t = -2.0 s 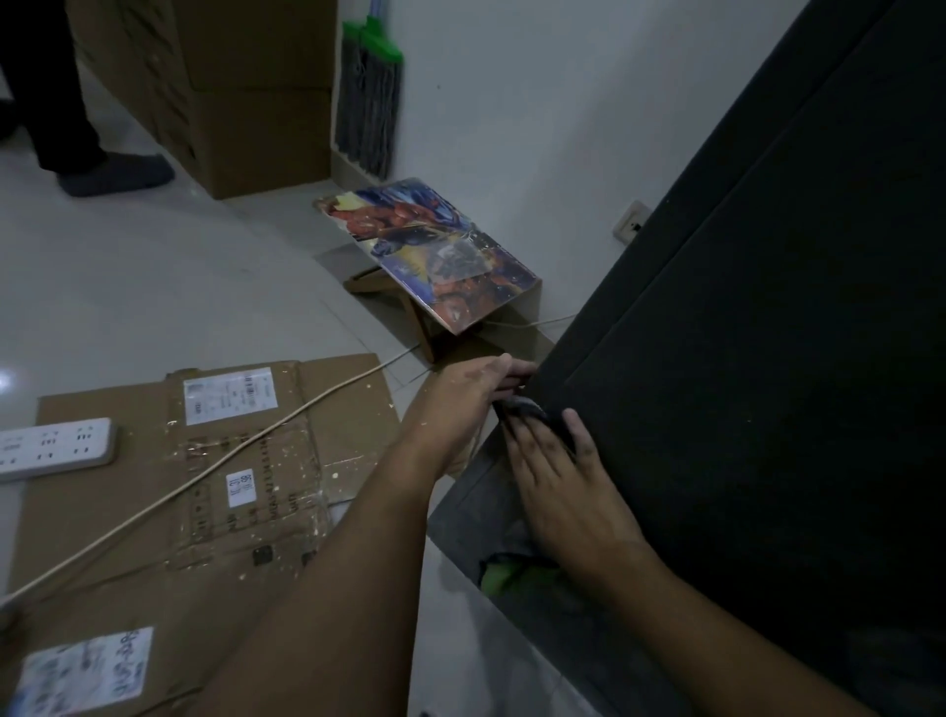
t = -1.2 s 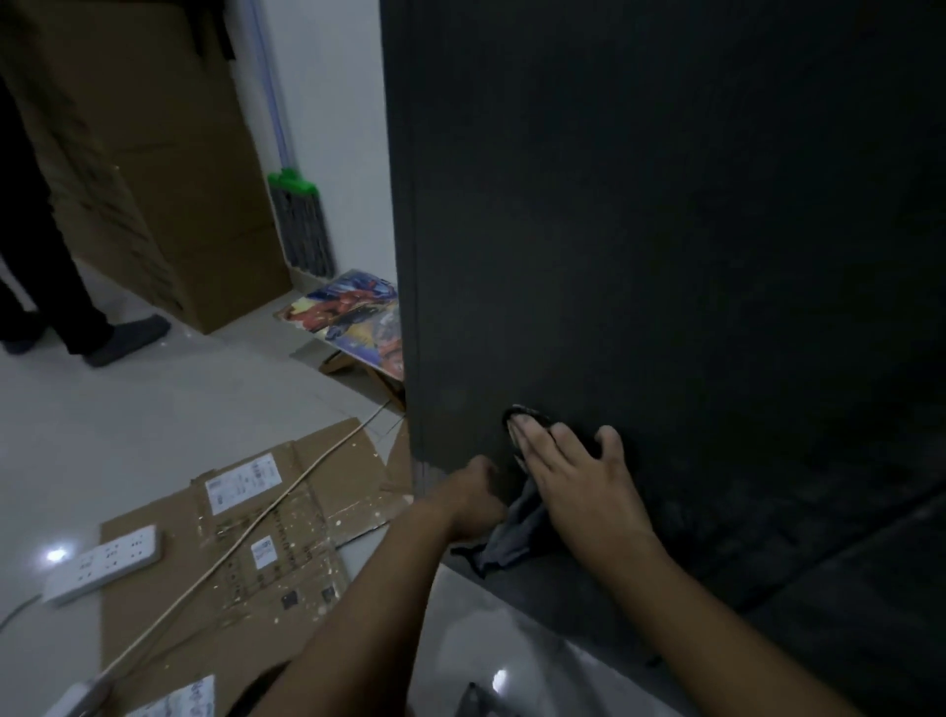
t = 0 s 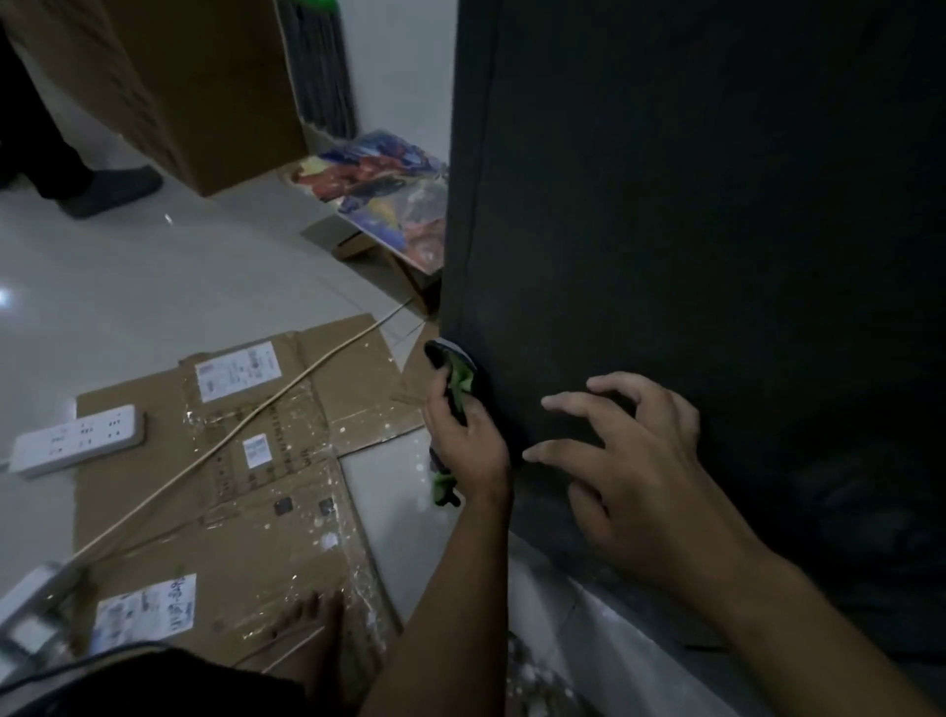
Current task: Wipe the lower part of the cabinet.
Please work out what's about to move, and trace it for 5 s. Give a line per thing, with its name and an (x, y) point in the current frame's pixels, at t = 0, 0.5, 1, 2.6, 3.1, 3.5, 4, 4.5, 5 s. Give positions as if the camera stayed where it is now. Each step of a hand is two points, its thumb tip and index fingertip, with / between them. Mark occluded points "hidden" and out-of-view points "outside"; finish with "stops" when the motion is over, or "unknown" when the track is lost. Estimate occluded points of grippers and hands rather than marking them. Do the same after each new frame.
green and grey cleaning cloth: (451, 399) (434, 430) (429, 468) (424, 457) (434, 462) (442, 465) (451, 469) (480, 491) (534, 502)
left hand: (458, 396)/(445, 368) (453, 405)/(413, 392) (441, 441)/(435, 444) (439, 422)/(428, 416) unknown
right hand: (578, 472)/(535, 459) (534, 422)/(494, 348) (520, 441)/(477, 367) (511, 448)/(478, 386) (503, 452)/(481, 402) (505, 451)/(490, 406) (503, 450)/(504, 415) (518, 475)/(517, 434) (730, 578)/(707, 517)

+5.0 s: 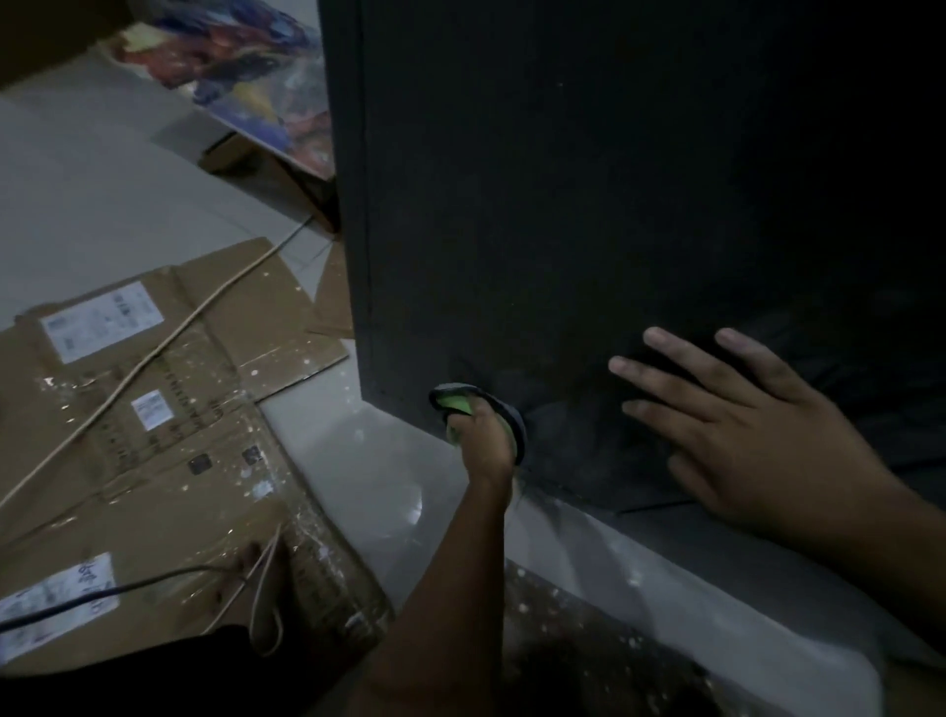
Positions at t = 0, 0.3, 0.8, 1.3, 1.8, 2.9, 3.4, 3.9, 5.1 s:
green and grey cleaning cloth: (476, 414) (551, 433) (538, 351) (939, 237) outside outside outside outside outside
left hand: (470, 400)/(462, 413) (557, 421)/(527, 429) (585, 335)/(518, 317) outside outside outside outside outside outside
right hand: (671, 451)/(646, 399) (728, 467)/(691, 408) (886, 477)/(854, 392) outside outside outside outside outside outside

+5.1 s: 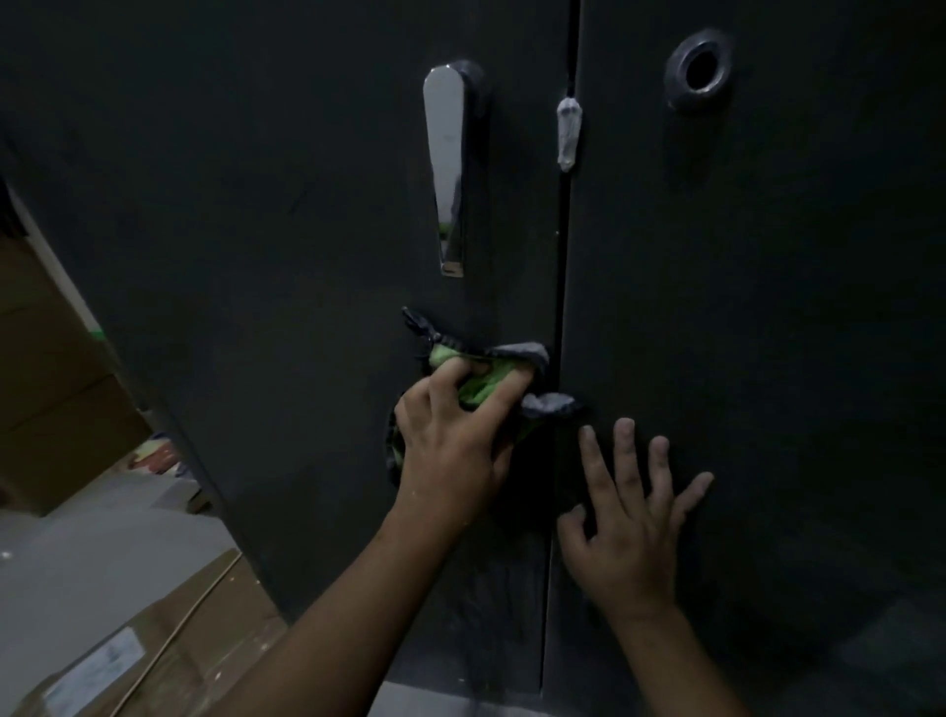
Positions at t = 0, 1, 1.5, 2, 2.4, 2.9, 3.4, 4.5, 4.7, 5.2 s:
green and grey cleaning cloth: (480, 387) (495, 337) (522, 322) (478, 487) (484, 586) (406, 514) (454, 539) (573, 539) (645, 498) (656, 474)
left hand: (510, 422)/(512, 364) (522, 338)/(499, 259) (550, 337)/(548, 246) (495, 527)/(504, 465) (495, 614)/(528, 576) (411, 525)/(408, 491) (457, 555)/(458, 514) (565, 542)/(563, 498) (646, 520)/(660, 471) (610, 486)/(656, 416)
right hand: (580, 505)/(590, 420) (572, 510)/(573, 417) (577, 512)/(573, 429) (575, 495)/(581, 427) (569, 492)/(571, 439) (570, 507)/(553, 453) (571, 511)/(556, 451) (574, 668)/(582, 515) (592, 584)/(662, 480) (670, 498)/(666, 455)

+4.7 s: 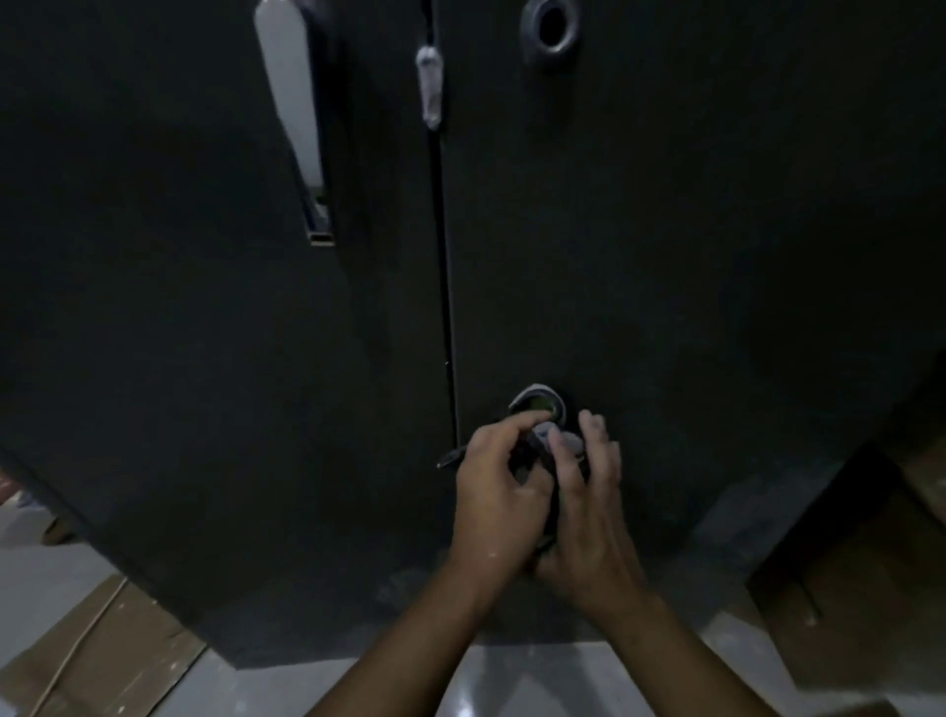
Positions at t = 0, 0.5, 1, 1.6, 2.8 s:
green and grey cleaning cloth: (540, 441) (548, 417) (547, 459) (682, 486) (795, 491)
left hand: (542, 460)/(550, 415) (507, 435)/(543, 365) (477, 372)/(502, 327) (601, 441)/(623, 393) (685, 469)/(694, 434)
right hand: (500, 524)/(552, 422) (562, 437)/(555, 399) (538, 466)/(516, 450) (675, 490)/(654, 472) (805, 477)/(855, 459)

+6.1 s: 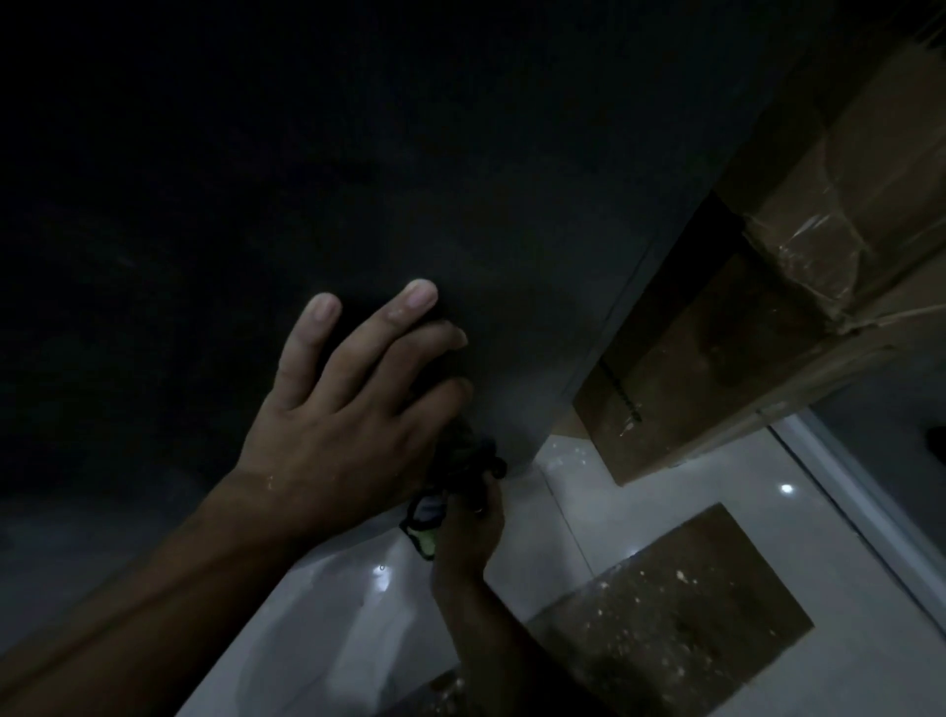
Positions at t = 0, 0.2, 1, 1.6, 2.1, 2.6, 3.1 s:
green and grey cleaning cloth: hidden (425, 496) (421, 457) outside outside (118, 586) (203, 536)
left hand: (442, 386)/(440, 364) (431, 399)/(434, 374) (156, 525)/(220, 469) outside outside outside outside

